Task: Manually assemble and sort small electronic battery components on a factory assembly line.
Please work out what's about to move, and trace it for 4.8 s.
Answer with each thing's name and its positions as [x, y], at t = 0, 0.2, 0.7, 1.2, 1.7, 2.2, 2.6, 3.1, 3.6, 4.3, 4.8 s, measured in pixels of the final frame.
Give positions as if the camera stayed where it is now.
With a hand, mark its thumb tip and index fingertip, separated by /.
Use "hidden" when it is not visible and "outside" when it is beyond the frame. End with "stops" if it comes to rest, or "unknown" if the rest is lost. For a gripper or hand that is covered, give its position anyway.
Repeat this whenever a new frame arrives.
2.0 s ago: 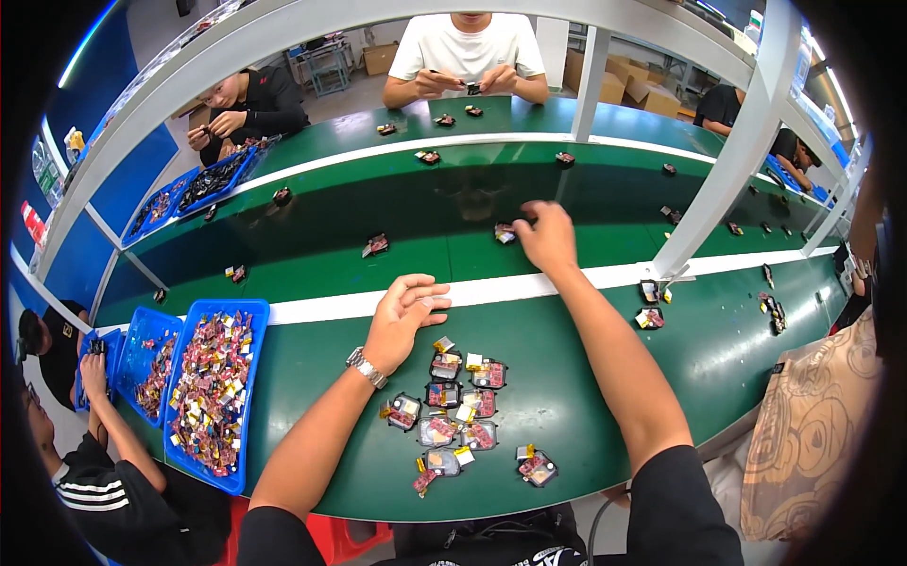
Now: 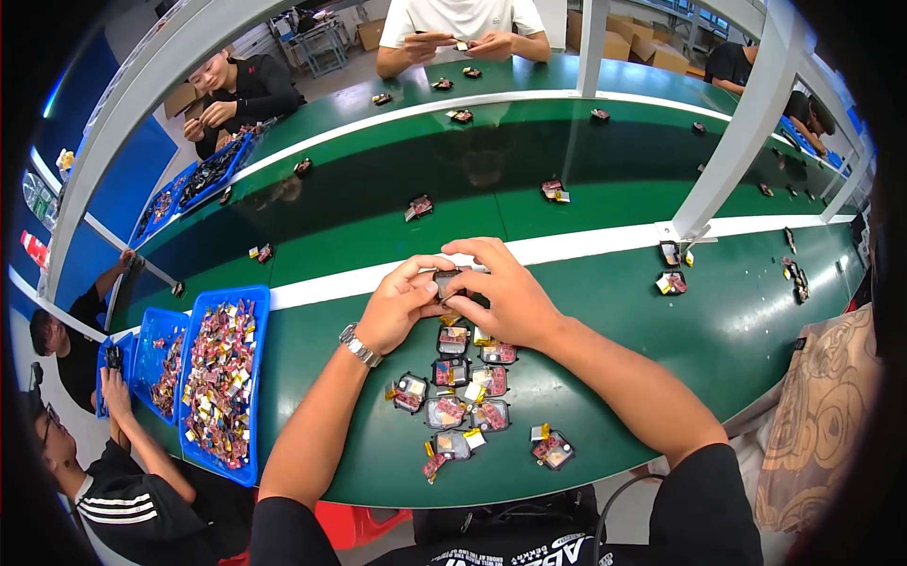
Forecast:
left hand: [435, 280]/[450, 264] [438, 289]/[449, 262] [442, 291]/[451, 266] [439, 286]/[450, 267] [439, 285]/[450, 267] [443, 284]/[452, 266] [441, 284]/[450, 267] [439, 282]/[446, 264] [436, 277]/[449, 258] [446, 280]/[451, 267] [424, 266]/[428, 253]
right hand: [459, 304]/[458, 291] [457, 295]/[460, 288] [456, 301]/[457, 296] [455, 297]/[452, 288] [458, 296]/[453, 285] [456, 296]/[445, 284] [455, 304]/[443, 286] [456, 299]/[446, 285] [461, 281]/[458, 270] [462, 289]/[458, 276] [508, 234]/[504, 218]

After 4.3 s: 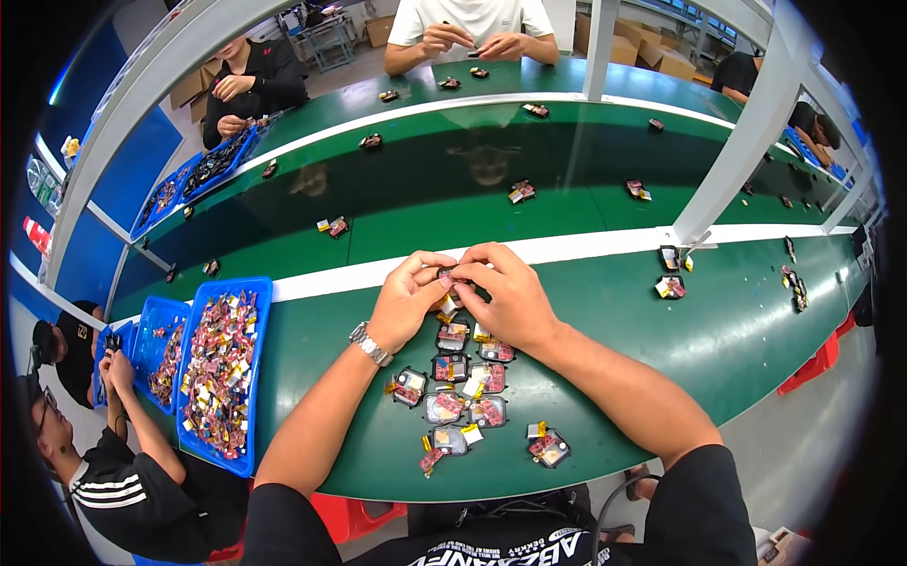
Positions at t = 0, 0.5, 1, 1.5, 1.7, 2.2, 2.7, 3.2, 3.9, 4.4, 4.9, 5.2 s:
small black casing with red circuit board and battery: [448, 277] [434, 269] [465, 213] [525, 193] stops
small black casing with red circuit board and battery: [522, 191] [522, 191] [552, 185] [563, 184] [545, 220] [431, 271] [412, 291] [436, 267] [419, 347] stops
small black casing with red circuit board and battery: hidden hidden [754, 188] [754, 188] [754, 188] [754, 188] [754, 188] [758, 192] [474, 261] [446, 278] [448, 284] [449, 285]
left hand: [449, 277]/[453, 264] [427, 262]/[431, 250] [459, 200]/[461, 192] [447, 214]/[449, 206] [473, 218]/[488, 222] [410, 255]/[412, 257] [393, 268]/[386, 270] [434, 269]/[431, 264] [412, 270]/[416, 271] [433, 274]/[446, 257] [440, 286]/[453, 263] [444, 291]/[454, 266]
right hand: [464, 286]/[460, 273] [511, 233]/[507, 217] [539, 194]/[550, 182] [545, 194]/[560, 178] [519, 237]/[524, 196] [764, 250]/[768, 243] [751, 185]/[763, 185] [755, 189]/[765, 185] [486, 286]/[473, 231] [460, 293]/[451, 274] [457, 295]/[457, 287] [459, 294]/[461, 288]

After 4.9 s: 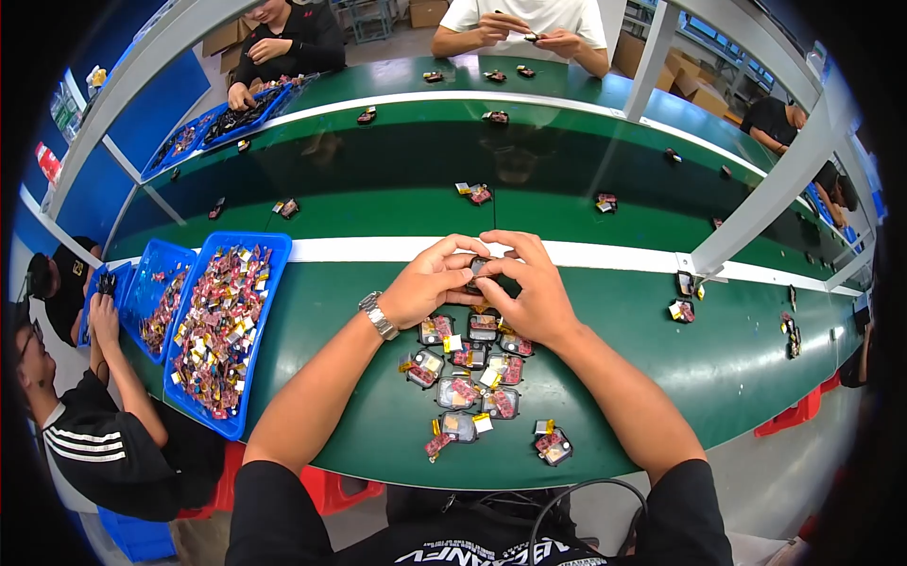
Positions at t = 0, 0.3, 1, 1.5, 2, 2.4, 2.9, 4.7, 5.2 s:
small black casing with red circuit board and battery: [478, 272] [481, 273] [491, 271] [493, 266] [486, 262] [487, 266] [490, 267] [606, 208] [606, 208]
small black casing with red circuit board and battery: [476, 192] [476, 192] [476, 192] [476, 192] [476, 192] [476, 192] [476, 192] [508, 244] [495, 265]
left hand: [470, 272]/[486, 252] [474, 277]/[485, 255] [469, 265]/[480, 252] [470, 267]/[480, 253] [467, 259]/[474, 243] [466, 263]/[475, 245] [470, 262]/[477, 248] [475, 218]/[494, 235] [478, 270]/[487, 245]
right hand: [486, 284]/[487, 275] [488, 283]/[490, 277] [485, 284]/[484, 273] [486, 283]/[481, 272] [482, 280]/[474, 264] [493, 268]/[493, 259] [486, 277]/[488, 268] [512, 256]/[504, 207] [501, 281]/[499, 262]

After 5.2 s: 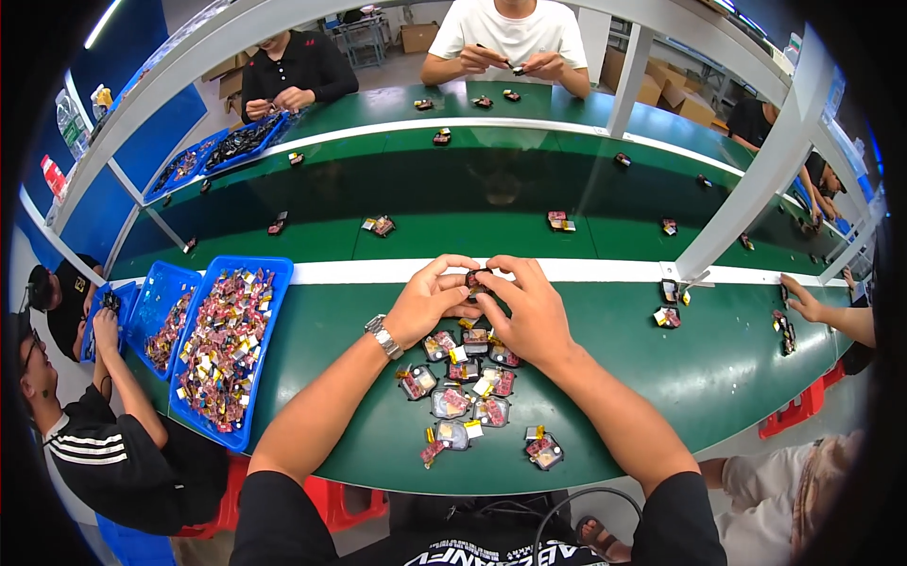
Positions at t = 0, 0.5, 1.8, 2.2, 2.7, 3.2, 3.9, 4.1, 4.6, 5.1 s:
right hand: [488, 297]/[485, 279] [496, 296]/[490, 281] [484, 300]/[481, 291] [483, 299]/[479, 289] [479, 301]/[472, 290] [481, 296]/[479, 280] [486, 298]/[486, 288] [487, 300]/[489, 290] [485, 307]/[481, 297] [483, 297]/[485, 287]

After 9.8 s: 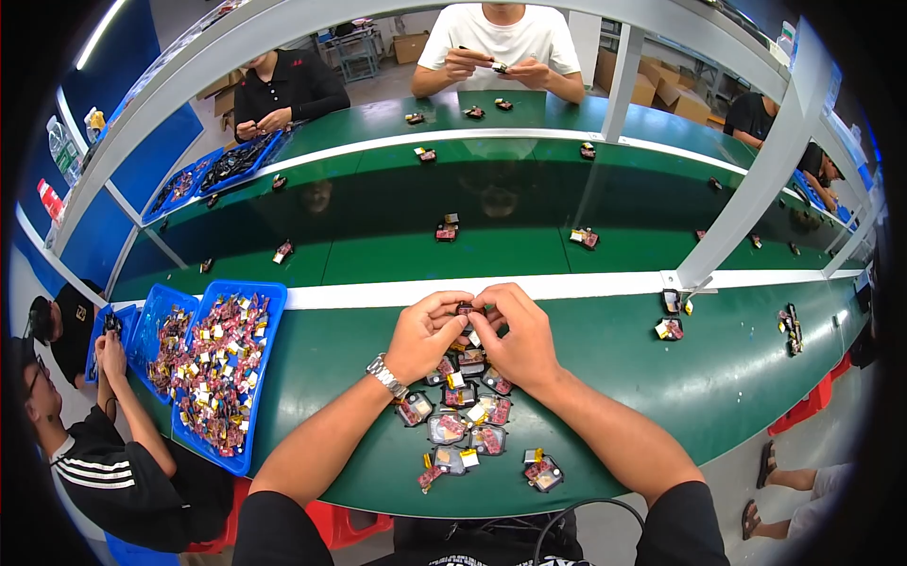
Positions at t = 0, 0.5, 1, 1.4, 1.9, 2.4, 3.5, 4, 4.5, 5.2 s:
small black casing with red circuit board and battery: [465, 310] [475, 311] [463, 312] [463, 313] [467, 313] [475, 310] [575, 237] [600, 241] stops
small black casing with red circuit board and battery: [584, 238] [584, 238] [584, 238] [584, 238] [584, 238] [584, 238] [584, 238] [652, 240] [563, 253] [489, 333]
left hand: [465, 319]/[471, 299] [462, 317]/[469, 300] [458, 314]/[464, 303] [454, 314]/[462, 305] [457, 317]/[465, 303] [456, 313]/[463, 302] [452, 299]/[459, 287] [457, 303]/[465, 298] [474, 340]/[487, 316] [441, 289]/[451, 293]
right hand: [476, 315]/[480, 304] [473, 317]/[478, 304] [477, 317]/[479, 305] [472, 322]/[473, 311] [476, 319]/[476, 309] [476, 316]/[478, 305] [567, 227]/[575, 221] [655, 240]/[661, 230] [563, 268]/[563, 235] [551, 232]/[575, 212]

